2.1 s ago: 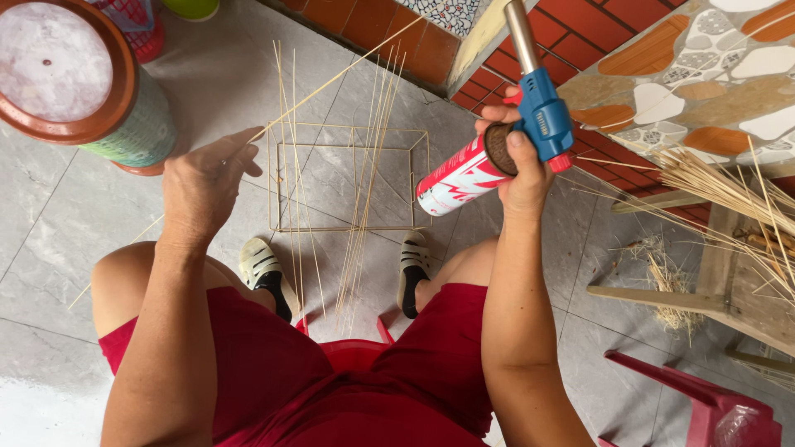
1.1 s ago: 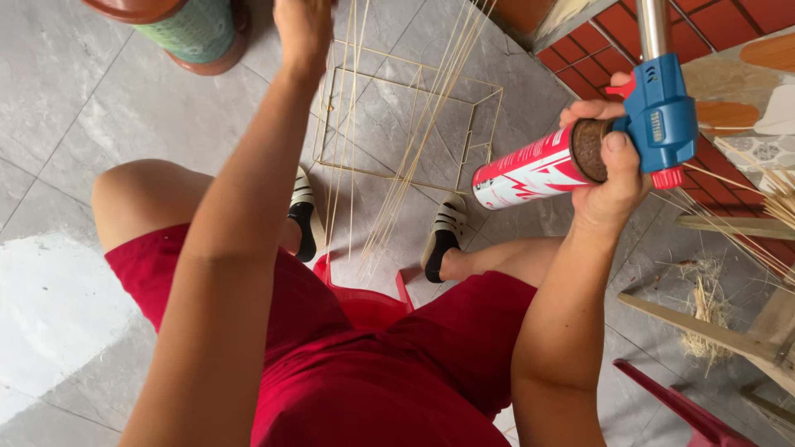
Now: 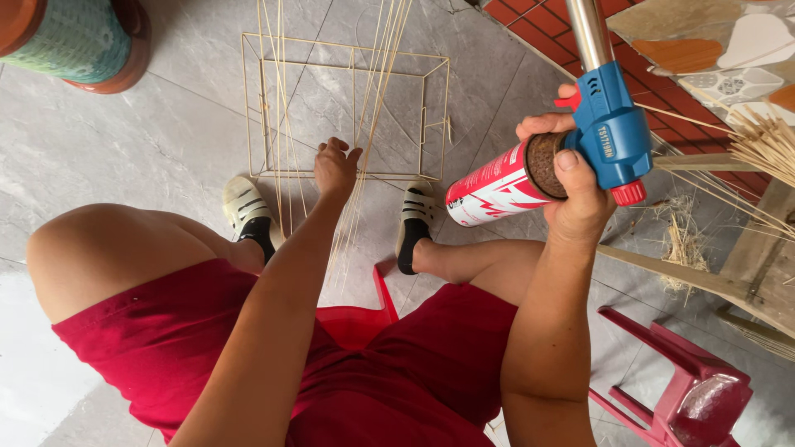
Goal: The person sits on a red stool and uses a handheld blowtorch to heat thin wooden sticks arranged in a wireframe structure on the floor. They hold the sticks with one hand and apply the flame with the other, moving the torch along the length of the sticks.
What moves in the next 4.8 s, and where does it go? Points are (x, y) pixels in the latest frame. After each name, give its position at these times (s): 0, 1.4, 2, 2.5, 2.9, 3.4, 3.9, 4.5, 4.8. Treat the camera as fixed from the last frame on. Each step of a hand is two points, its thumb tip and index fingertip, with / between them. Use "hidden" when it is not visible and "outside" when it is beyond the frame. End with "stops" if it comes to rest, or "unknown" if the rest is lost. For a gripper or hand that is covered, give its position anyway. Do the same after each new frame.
blue blowtorch with red gas canister: (553, 159) (513, 157) (438, 202) (462, 186) (504, 171) (533, 163) (571, 155) (612, 150) (637, 151)
thin wooden stick: (355, 155) (331, 87) (266, 73) (260, 78) (265, 79) (271, 83) (272, 88) (275, 92) (276, 96)
left hand: (359, 150)/(344, 149) (328, 84)/(332, 87) (263, 73)/(265, 69) (253, 85)/(253, 79) (253, 90)/(254, 83) (258, 95)/(258, 90) (257, 101)/(256, 95) (255, 109)/(253, 103) (255, 112)/(254, 106)
right hand: (565, 154)/(572, 96) (517, 150)/(523, 92) (439, 206)/(427, 150) (469, 189)/(463, 120) (514, 175)/(512, 99) (549, 166)/(552, 93) (591, 155)/(599, 83) (641, 148)/(652, 84) (668, 147)/(677, 89)

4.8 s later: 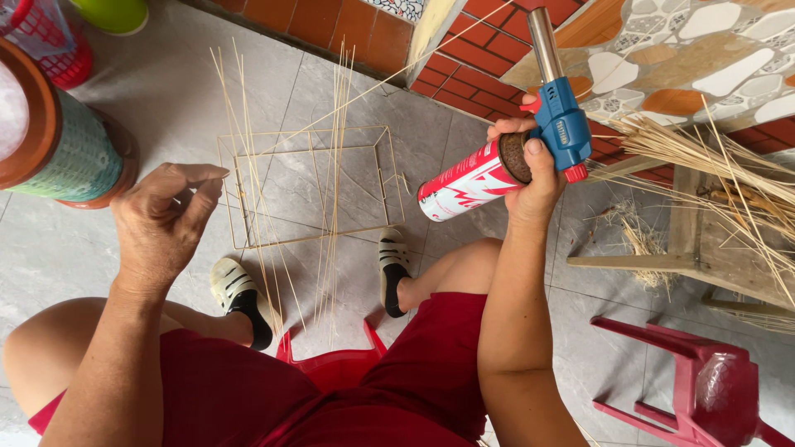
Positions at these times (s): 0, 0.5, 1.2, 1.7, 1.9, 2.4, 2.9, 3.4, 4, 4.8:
blue blowtorch with red gas canister: (518, 151) (542, 151) (500, 163) (433, 193) (402, 208) (366, 228) (392, 205) (396, 207) (388, 213) (451, 178)
thin wooden stick: (234, 168) (231, 172) (225, 169) (213, 166) (217, 162) (231, 153) (235, 152) (227, 144) (247, 138) (250, 140)
left hand: (219, 183)/(217, 178) (218, 187)/(216, 180) (213, 183)/(210, 181) (201, 176)/(202, 170) (207, 170)/(206, 162) (226, 160)/(228, 151) (230, 158)/(232, 151) (229, 152)/(228, 146) (252, 140)/(249, 134) (234, 159)/(231, 154)
right hand: (533, 143)/(531, 102) (561, 141)/(565, 101) (510, 156)/(507, 113) (436, 193)/(428, 147) (404, 209)/(393, 164) (364, 232)/(350, 196) (395, 205)/(384, 159) (399, 209)/(389, 165) (388, 216)/(376, 171) (459, 177)/(452, 127)

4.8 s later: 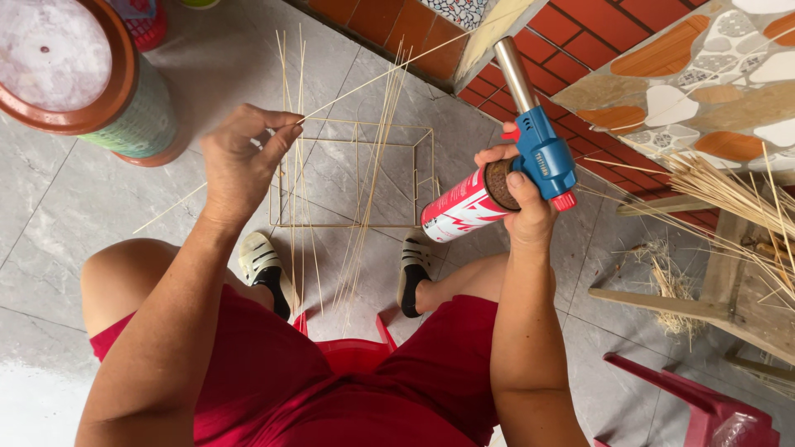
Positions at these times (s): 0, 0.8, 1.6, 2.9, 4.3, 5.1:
blue blowtorch with red gas canister: (506, 178) (578, 166) (402, 207) (453, 162) (482, 159) (538, 153)
thin wooden stick: (317, 112) (329, 112) (278, 92) (353, 135) (263, 122) (272, 128)
left hand: (298, 127)/(296, 122) (285, 139)/(283, 132) (284, 98)/(281, 87) (322, 148)/(327, 140) (258, 125)/(261, 117) (260, 131)/(263, 128)
right hand: (515, 177)/(514, 127) (598, 159)/(602, 117) (405, 207)/(394, 172) (468, 154)/(450, 107) (495, 152)/(488, 109) (557, 144)/(552, 100)

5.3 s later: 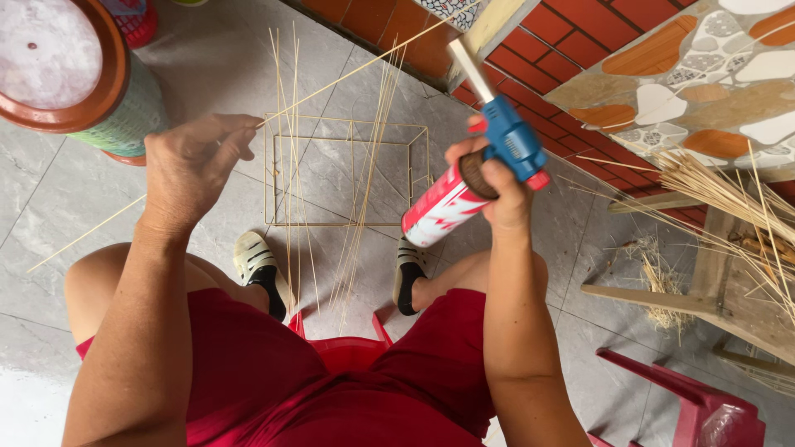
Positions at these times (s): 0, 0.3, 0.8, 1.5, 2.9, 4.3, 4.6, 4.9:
blue blowtorch with red gas canister: (481, 170) (437, 196) (426, 198) (512, 160) (493, 169) (497, 176) (497, 176) (482, 216)
thin wooden stick: hidden hidden hidden hidden hidden (345, 192) (338, 171) (325, 156)
left hand: (250, 129)/(252, 124) (250, 132)/(248, 122) (249, 126)/(246, 121) (250, 131)/(249, 125) (253, 71)/(255, 70) (344, 194)/(340, 196) (336, 172)/(339, 169) (324, 154)/(330, 149)
right hand: (490, 166)/(477, 122) (445, 196)/(428, 152) (433, 199)/(417, 153) (529, 155)/(522, 107) (506, 162)/(493, 118) (508, 169)/(501, 128) (509, 168)/(499, 121) (497, 212)/(486, 159)

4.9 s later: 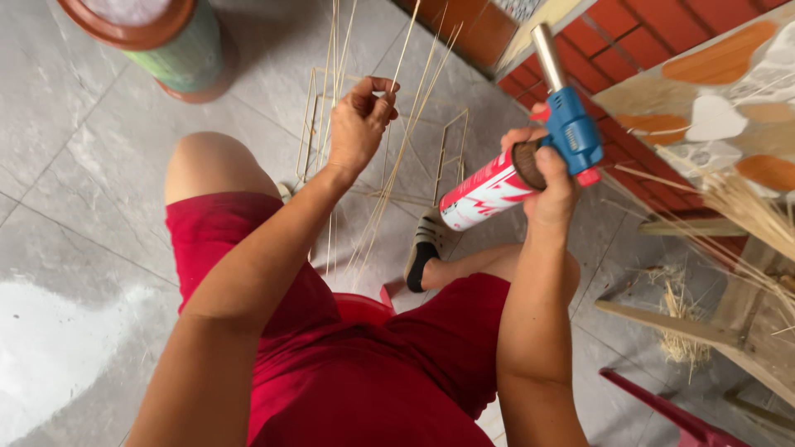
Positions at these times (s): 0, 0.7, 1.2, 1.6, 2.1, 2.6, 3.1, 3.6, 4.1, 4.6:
blue blowtorch with red gas canister: (530, 159) (468, 268) (479, 267) (517, 262) (555, 256) (607, 249) (638, 237) (566, 249) (590, 247) (488, 252)
thin wooden stick: (390, 97) (400, 120) (364, 157) (368, 159) (355, 167) (370, 169) (377, 175) (355, 167) (337, 155) (357, 150)
left hand: (390, 94)/(396, 91) (341, 147)/(348, 132) (280, 193)/(292, 176) (269, 201)/(268, 197) (251, 206)/(249, 195) (243, 210)/(244, 199) (240, 221)/(238, 209) (243, 207)/(239, 201) (228, 199)/(228, 193) (239, 204)/(239, 196)
right hand: (547, 151)/(543, 107) (467, 279)/(472, 217) (485, 272)/(488, 214) (526, 266)/(534, 205) (569, 261)/(583, 205) (626, 250)/(647, 202) (659, 235)/(683, 194) (576, 253)/(590, 203) (606, 243)/(622, 202) (493, 256)/(498, 208)

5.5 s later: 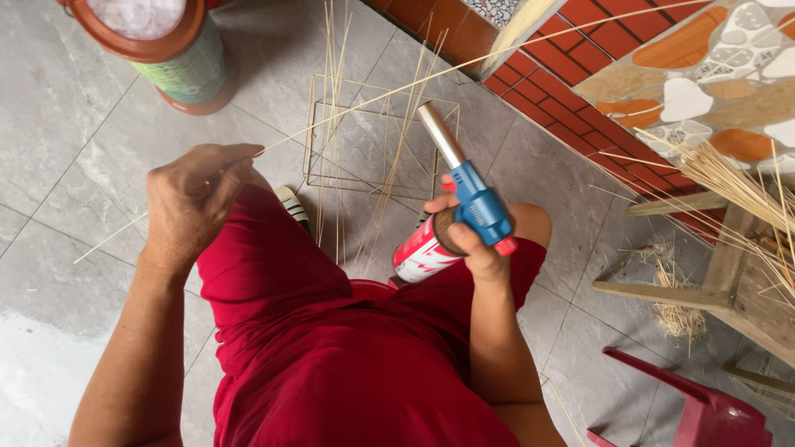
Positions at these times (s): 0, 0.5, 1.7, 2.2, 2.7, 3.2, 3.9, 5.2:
blue blowtorch with red gas canister: (453, 226) (547, 205) (442, 206) (466, 191) (483, 186) (447, 215) (471, 211) (476, 212)
thin wooden stick: (366, 102) (362, 123) (330, 92) (355, 121) (385, 162) (307, 147) (308, 158) (284, 164)
left hand: (244, 162)/(251, 147) (249, 170)/(247, 167) (362, 114)/(367, 105) (338, 163)/(337, 135) (353, 185)/(355, 161) (321, 145)/(324, 137) (308, 165)/(309, 156) (282, 179)/(282, 157)
right hand: (456, 226)/(454, 187) (562, 203)/(570, 157) (456, 206)/(440, 146) (482, 188)/(469, 139) (501, 180)/(484, 137) (451, 217)/(445, 167) (478, 210)/(476, 160) (482, 213)/(480, 166)

